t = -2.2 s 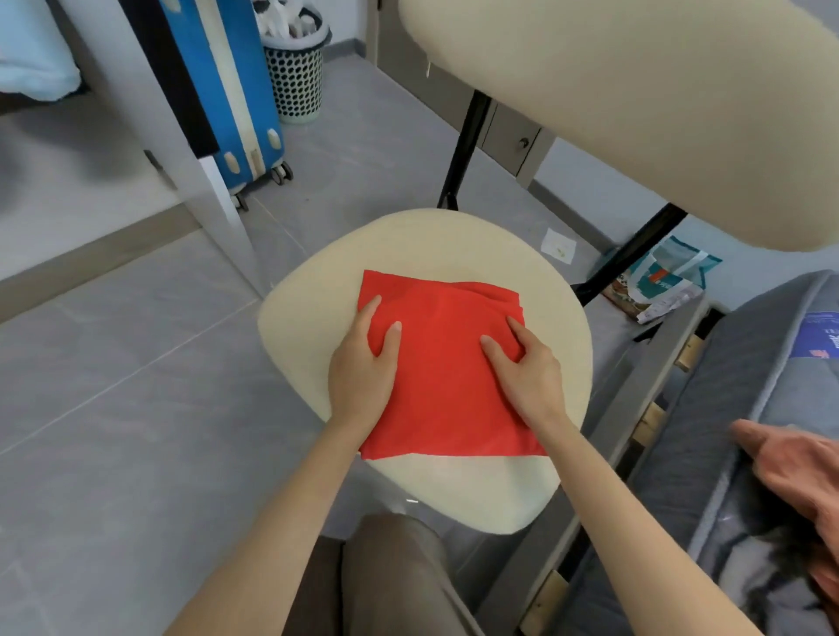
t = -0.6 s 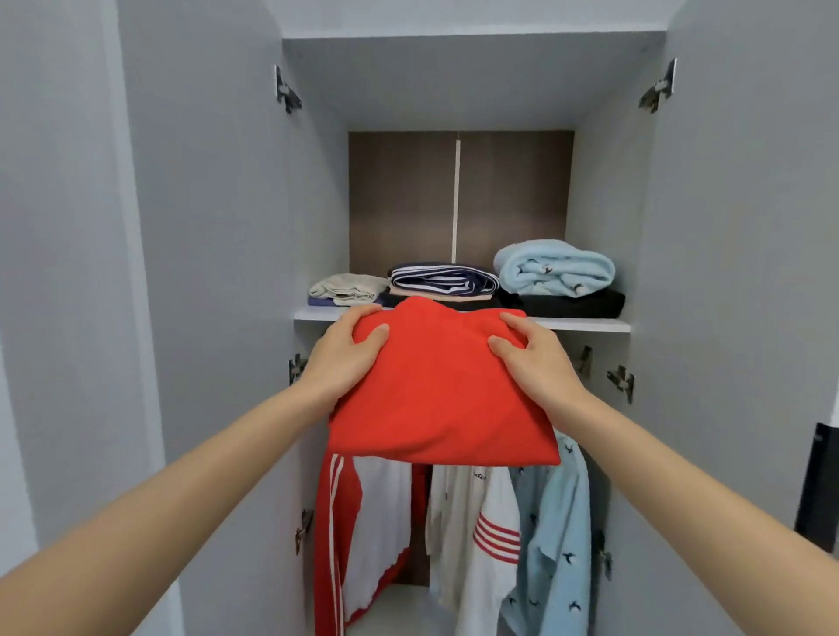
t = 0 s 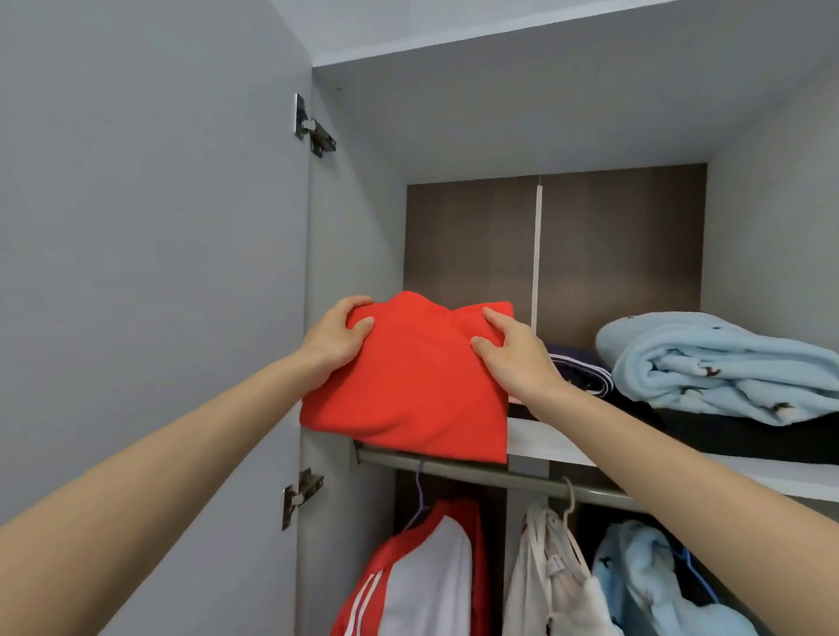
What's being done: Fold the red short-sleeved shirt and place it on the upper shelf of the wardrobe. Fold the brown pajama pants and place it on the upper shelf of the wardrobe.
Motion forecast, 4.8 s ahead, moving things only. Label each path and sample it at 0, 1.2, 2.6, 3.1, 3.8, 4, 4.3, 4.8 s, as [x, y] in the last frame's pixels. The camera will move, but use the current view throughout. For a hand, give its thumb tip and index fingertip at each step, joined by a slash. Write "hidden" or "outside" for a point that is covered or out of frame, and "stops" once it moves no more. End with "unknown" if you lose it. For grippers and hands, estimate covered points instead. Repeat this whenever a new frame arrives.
red short-sleeved shirt: [414, 378] [398, 370] [366, 376] stops
left hand: [372, 317]/[373, 300] [391, 342]/[390, 339] [440, 568]/[459, 503] unknown
right hand: [474, 334]/[484, 304] [411, 351]/[418, 348] [593, 630]/[573, 573] unknown

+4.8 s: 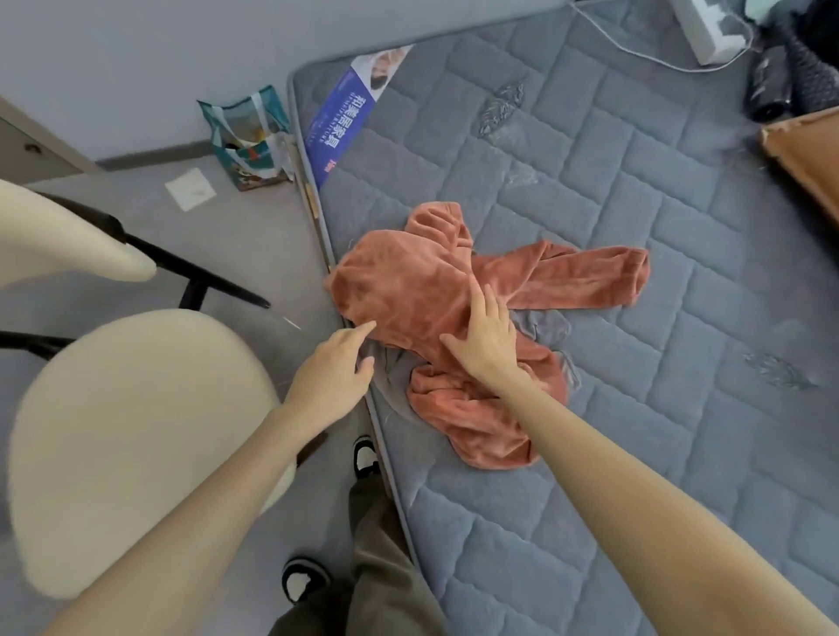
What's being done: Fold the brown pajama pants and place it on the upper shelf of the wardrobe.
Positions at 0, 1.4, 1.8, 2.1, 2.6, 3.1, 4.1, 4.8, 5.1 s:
brown fleece pajama pants: [452, 321] [437, 344] [373, 427] hidden hidden hidden hidden hidden hidden
left hand: [371, 351]/[373, 313] [367, 362]/[343, 311] [325, 430]/[244, 288] unknown
right hand: [443, 338]/[475, 278] [423, 308]/[424, 301] [349, 367]/[326, 324] unknown

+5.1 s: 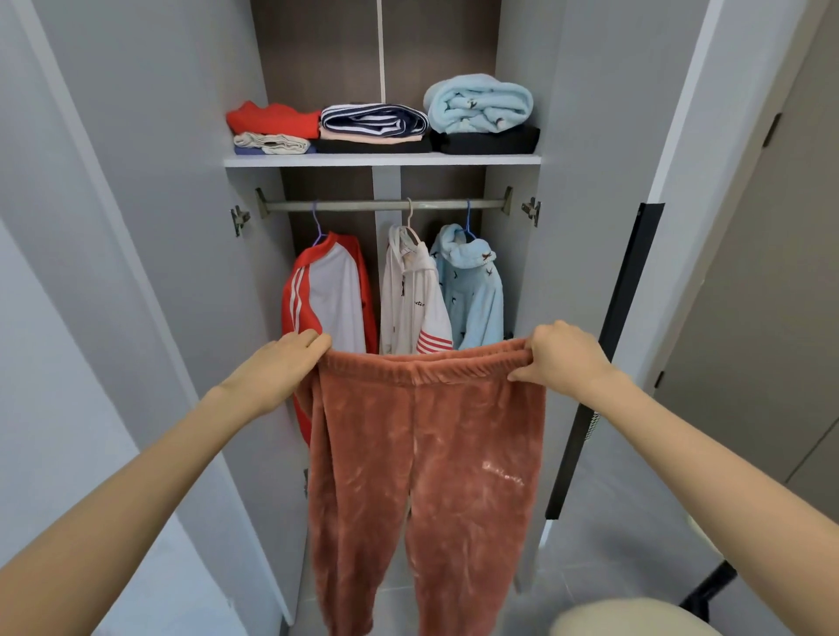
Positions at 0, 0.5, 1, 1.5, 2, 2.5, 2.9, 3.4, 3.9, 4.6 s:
brown fleece pajama pants: [422, 472] [420, 457] [446, 426] [454, 434] [415, 447] [404, 451] [409, 461] [414, 495] [514, 446] [811, 580]
left hand: [299, 362]/[319, 356] [293, 353]/[314, 355] [395, 331]/[400, 301] [441, 318]/[454, 248] [404, 341]/[429, 316] [395, 343]/[423, 321] [362, 345]/[388, 322] [390, 371]/[411, 353] [503, 304]/[524, 288] outside
right hand: [506, 372]/[539, 366] [514, 340]/[520, 315] [517, 249]/[517, 266] [444, 297]/[441, 297] [447, 348]/[442, 348] [456, 401]/[460, 378] [465, 360]/[459, 369] [463, 402]/[468, 391] [600, 334]/[599, 328] outside

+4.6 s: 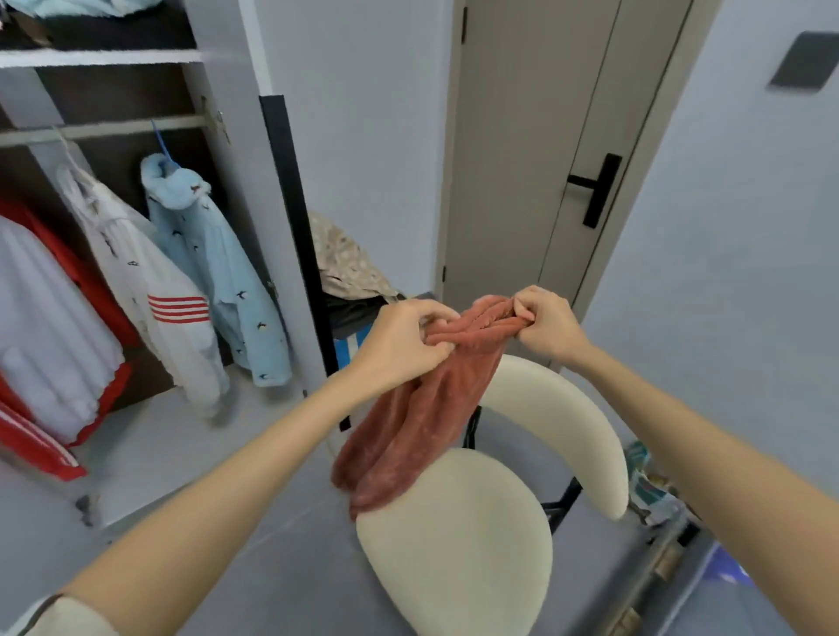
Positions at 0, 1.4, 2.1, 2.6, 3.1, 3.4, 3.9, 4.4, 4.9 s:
brown fleece pajama pants: [419, 413] [490, 522] [485, 535] [467, 536] [465, 540] [478, 551] [461, 532] [458, 541] [476, 547]
left hand: [445, 344]/[462, 324] [539, 574]/[537, 568] [574, 614]/[580, 620] [545, 628]/[557, 613] [483, 586]/[506, 580] [457, 622]/[466, 619] [512, 573]/[516, 559] [514, 611]/[527, 586] [505, 600]/[521, 578]
right hand: [529, 334]/[533, 321] [599, 552]/[587, 542] [611, 617]/[594, 605] [555, 573]/[561, 583] [594, 619]/outside outside [547, 606]/[541, 593] [574, 635]/outside [579, 625]/outside

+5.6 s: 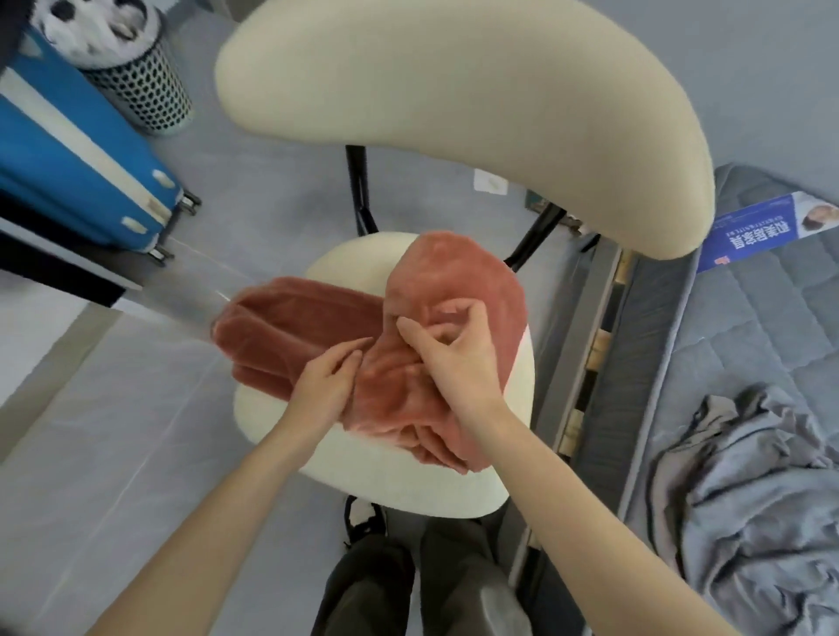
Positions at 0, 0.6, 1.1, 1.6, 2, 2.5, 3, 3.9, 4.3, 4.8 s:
brown fleece pajama pants: [400, 354] [364, 351] [410, 360] [405, 369] [387, 361] [372, 353] [374, 353] [381, 356] [361, 387] outside
left hand: [359, 347]/[383, 341] [350, 340]/[326, 346] [382, 355]/[372, 354] [341, 362]/[320, 346] [315, 344]/[303, 325] [273, 345]/[275, 331] [382, 351]/[375, 307] [327, 347]/[268, 320] [284, 394]/[226, 372] outside
right hand: [405, 317]/[435, 306] [394, 356]/[410, 312] [473, 346]/[517, 355] [466, 383]/[488, 332] [432, 371]/[443, 331] [366, 379]/[377, 333] [415, 356]/[425, 315] [418, 359]/[463, 318] [407, 363]/[433, 304] outside

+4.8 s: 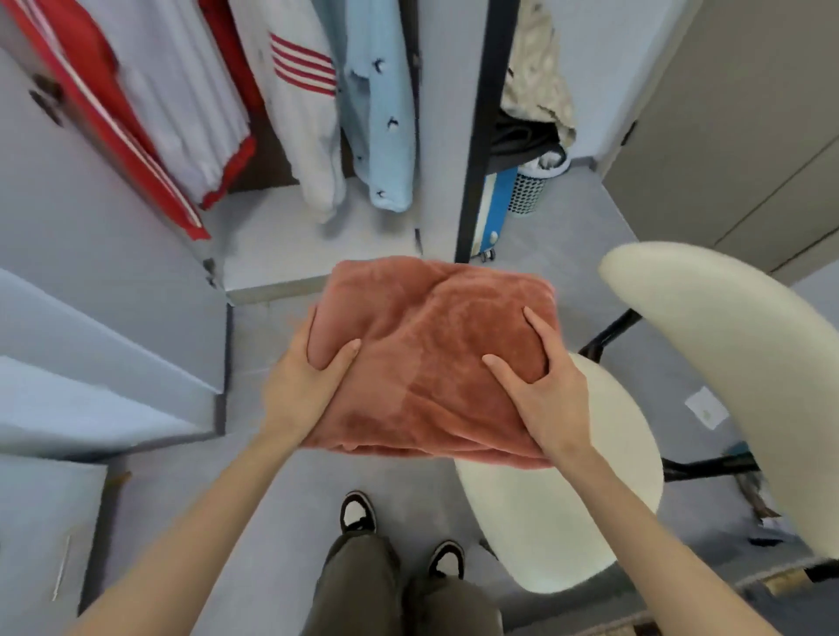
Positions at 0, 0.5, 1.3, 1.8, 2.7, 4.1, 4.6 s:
brown fleece pajama pants: [433, 361] outside hidden hidden outside outside outside
left hand: [358, 339]/[312, 299] outside unknown
right hand: [484, 357]/[523, 305] outside unknown

